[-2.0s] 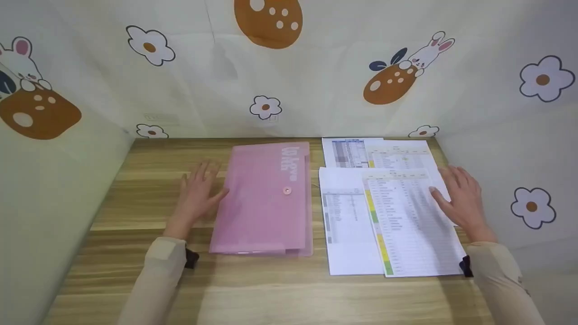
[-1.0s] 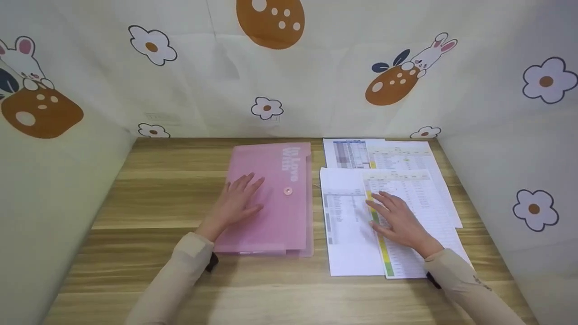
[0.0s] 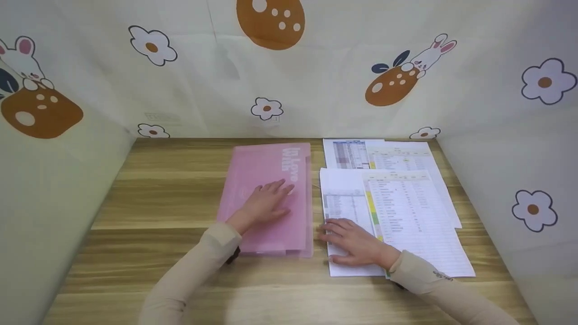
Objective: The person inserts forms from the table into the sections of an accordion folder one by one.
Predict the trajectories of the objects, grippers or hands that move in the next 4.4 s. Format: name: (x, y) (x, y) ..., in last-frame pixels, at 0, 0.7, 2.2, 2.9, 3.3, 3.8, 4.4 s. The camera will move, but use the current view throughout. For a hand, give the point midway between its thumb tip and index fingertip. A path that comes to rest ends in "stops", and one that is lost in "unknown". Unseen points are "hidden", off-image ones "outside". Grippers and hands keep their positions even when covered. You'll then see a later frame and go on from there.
left hand: (288, 200) (299, 200) (303, 188) (298, 176) (293, 168) (287, 163) (287, 163)
right hand: (320, 250) (309, 262) (310, 263) unknown

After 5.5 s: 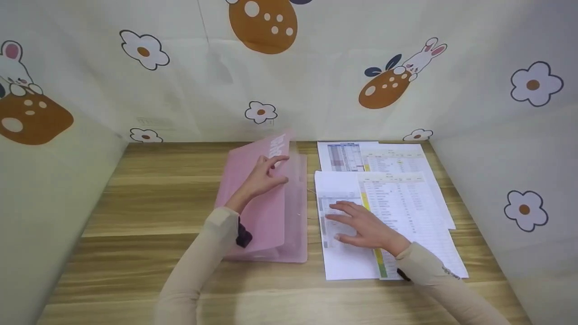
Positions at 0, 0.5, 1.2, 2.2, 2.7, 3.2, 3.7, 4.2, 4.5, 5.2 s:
paper form with yellow and green stripe: (406, 224) (406, 224) (406, 224) (407, 223) (406, 222) (407, 221) (406, 213) (401, 199) (398, 189) (383, 184)
right hand: (328, 229) (367, 198) (415, 190) (426, 210) (425, 213) (432, 205) (440, 194) (437, 178) (439, 170) (418, 173)

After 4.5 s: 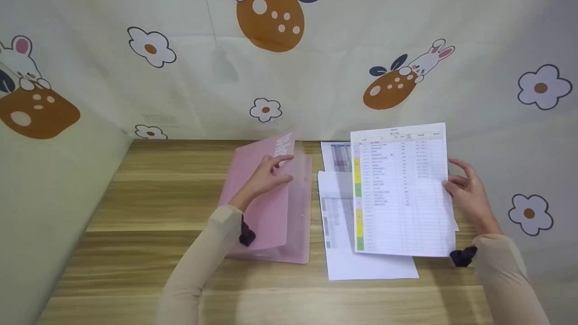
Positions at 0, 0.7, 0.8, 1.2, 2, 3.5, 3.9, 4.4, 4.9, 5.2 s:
paper form with yellow and green stripe: (402, 190) (387, 185) (383, 184) (376, 177) (352, 175) (317, 192) (309, 190) (302, 191) stops
right hand: (444, 172) (422, 174) (419, 175) (413, 175) (391, 177) (351, 185) (342, 180) (328, 180) (321, 185) (316, 204)

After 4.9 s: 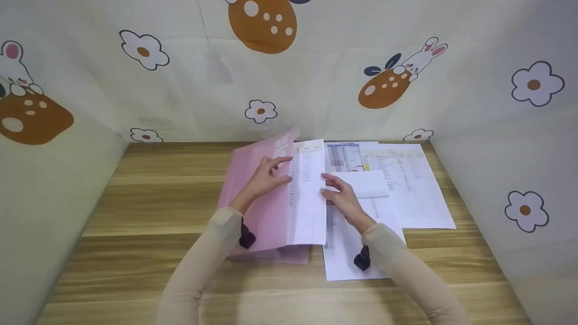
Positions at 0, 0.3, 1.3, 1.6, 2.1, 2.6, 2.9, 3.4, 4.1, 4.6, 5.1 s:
right hand: (318, 186) (312, 204) (291, 209) (287, 209) (283, 211) (281, 212) (293, 200) (325, 190) (366, 193) (382, 203) (387, 208)

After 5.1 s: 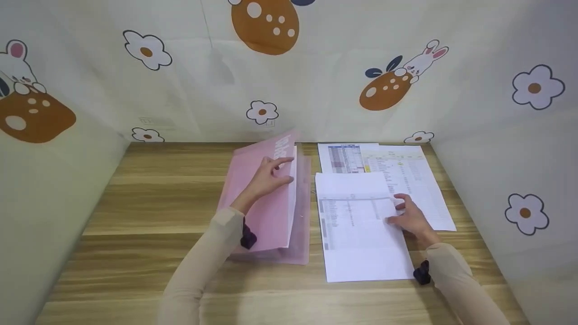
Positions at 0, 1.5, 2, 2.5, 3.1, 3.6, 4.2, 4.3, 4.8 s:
white paper form with gray table: (362, 224) (367, 205) (370, 188) (371, 177) (361, 181) (349, 188) (338, 193) (335, 194) (323, 199)
right hand: (387, 210) (394, 195) (400, 184) (401, 181) (391, 186) (378, 191) (365, 192) (363, 193) (353, 196)

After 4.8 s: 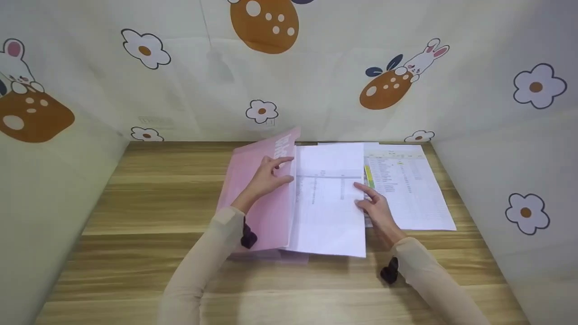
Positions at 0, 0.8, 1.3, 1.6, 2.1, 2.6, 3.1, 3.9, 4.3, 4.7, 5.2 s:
white paper form with gray table: (323, 199) (307, 197) (302, 197) (302, 197) (301, 199) (300, 199) (299, 199) (299, 200) (299, 199) stops
right hand: (353, 195) (332, 193) (323, 190) (319, 191) (316, 192) (310, 191) (304, 190) (305, 210) (301, 209) (295, 205) (294, 204)

